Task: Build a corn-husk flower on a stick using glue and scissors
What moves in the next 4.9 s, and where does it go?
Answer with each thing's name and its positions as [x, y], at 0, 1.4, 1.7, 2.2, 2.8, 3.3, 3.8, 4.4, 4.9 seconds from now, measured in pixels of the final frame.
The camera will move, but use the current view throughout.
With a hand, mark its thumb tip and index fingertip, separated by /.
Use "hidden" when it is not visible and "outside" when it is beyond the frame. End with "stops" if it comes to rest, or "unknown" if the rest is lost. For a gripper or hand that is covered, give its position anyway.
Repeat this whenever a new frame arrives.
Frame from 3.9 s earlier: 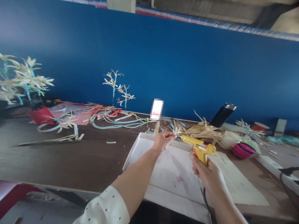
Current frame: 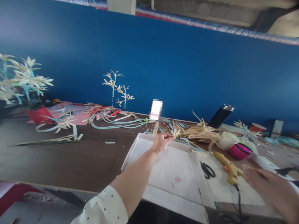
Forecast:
left hand: [175, 138]/[174, 138] [172, 138]/[173, 138] [172, 137]/[173, 137] [172, 138]/[173, 139] [172, 138]/[173, 140] [172, 138]/[172, 139] [172, 138]/[172, 139] stops
right hand: [240, 166]/[248, 168] [176, 136]/[175, 137] [176, 137]/[175, 138] [175, 137]/[175, 140] [175, 137]/[174, 140] [175, 137]/[175, 141] [175, 138]/[173, 139] [174, 136]/[175, 132] [173, 136]/[178, 129]

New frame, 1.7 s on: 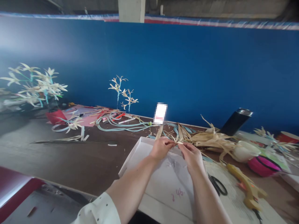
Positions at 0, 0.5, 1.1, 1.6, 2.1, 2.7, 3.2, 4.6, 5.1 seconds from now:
right hand: [179, 143]/[178, 144] [179, 144]/[179, 146] [178, 144]/[178, 147] [178, 144]/[178, 148] [179, 145]/[177, 146] [177, 143]/[179, 138] [175, 142]/[182, 134] [183, 141]/[188, 135] [182, 141]/[186, 135]

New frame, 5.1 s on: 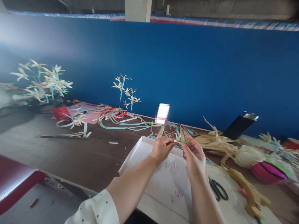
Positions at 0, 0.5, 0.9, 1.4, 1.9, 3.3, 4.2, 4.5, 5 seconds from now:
right hand: [183, 142]/[188, 136] [184, 143]/[187, 137] [184, 143]/[187, 136] [184, 142]/[187, 136] [183, 143]/[187, 137] [185, 143]/[186, 138] [185, 142]/[183, 141] stops

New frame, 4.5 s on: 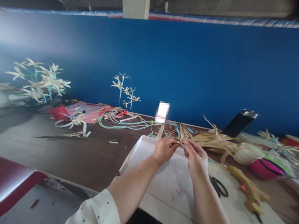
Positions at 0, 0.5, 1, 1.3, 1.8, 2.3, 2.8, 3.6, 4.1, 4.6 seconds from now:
left hand: [180, 144]/[179, 146] [181, 144]/[180, 146] [180, 143]/[179, 144] [179, 141]/[178, 142] [181, 143]/[179, 142] [182, 144]/[183, 142] [183, 145]/[181, 139] [181, 142]/[180, 142] stops
right hand: [185, 141]/[183, 140] [185, 142]/[184, 139] [191, 140]/[193, 136] [181, 144]/[182, 140] [177, 144]/[176, 144] [180, 144]/[179, 142] [182, 145]/[180, 141] [178, 143]/[177, 144] [179, 144]/[177, 145] [188, 142]/[186, 139]

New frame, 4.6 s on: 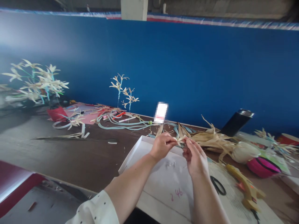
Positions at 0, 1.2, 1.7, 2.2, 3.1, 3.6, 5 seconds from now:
right hand: [186, 141]/[184, 138] [183, 142]/[184, 143] [184, 141]/[184, 144] [188, 140]/[188, 138] [175, 143]/[174, 144] stops

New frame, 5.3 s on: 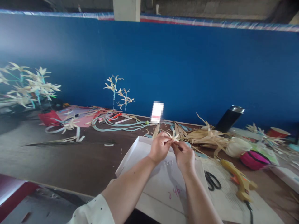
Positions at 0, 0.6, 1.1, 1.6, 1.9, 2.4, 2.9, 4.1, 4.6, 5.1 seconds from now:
left hand: [174, 140]/[174, 143] [174, 140]/[175, 143] [175, 141]/[174, 137] [171, 139]/[172, 139] [171, 138]/[173, 140] [171, 139]/[172, 139] [170, 140]/[172, 141] [172, 139]/[174, 140] [170, 139]/[172, 139] [169, 138]/[171, 138]
right hand: [172, 142]/[171, 144] [172, 142]/[171, 144] [173, 142]/[172, 142] [174, 142]/[176, 137] [177, 141]/[176, 139] [175, 142]/[175, 148] [172, 144]/[172, 151] [178, 139]/[178, 143] [178, 139]/[180, 144] [186, 137]/[183, 141]

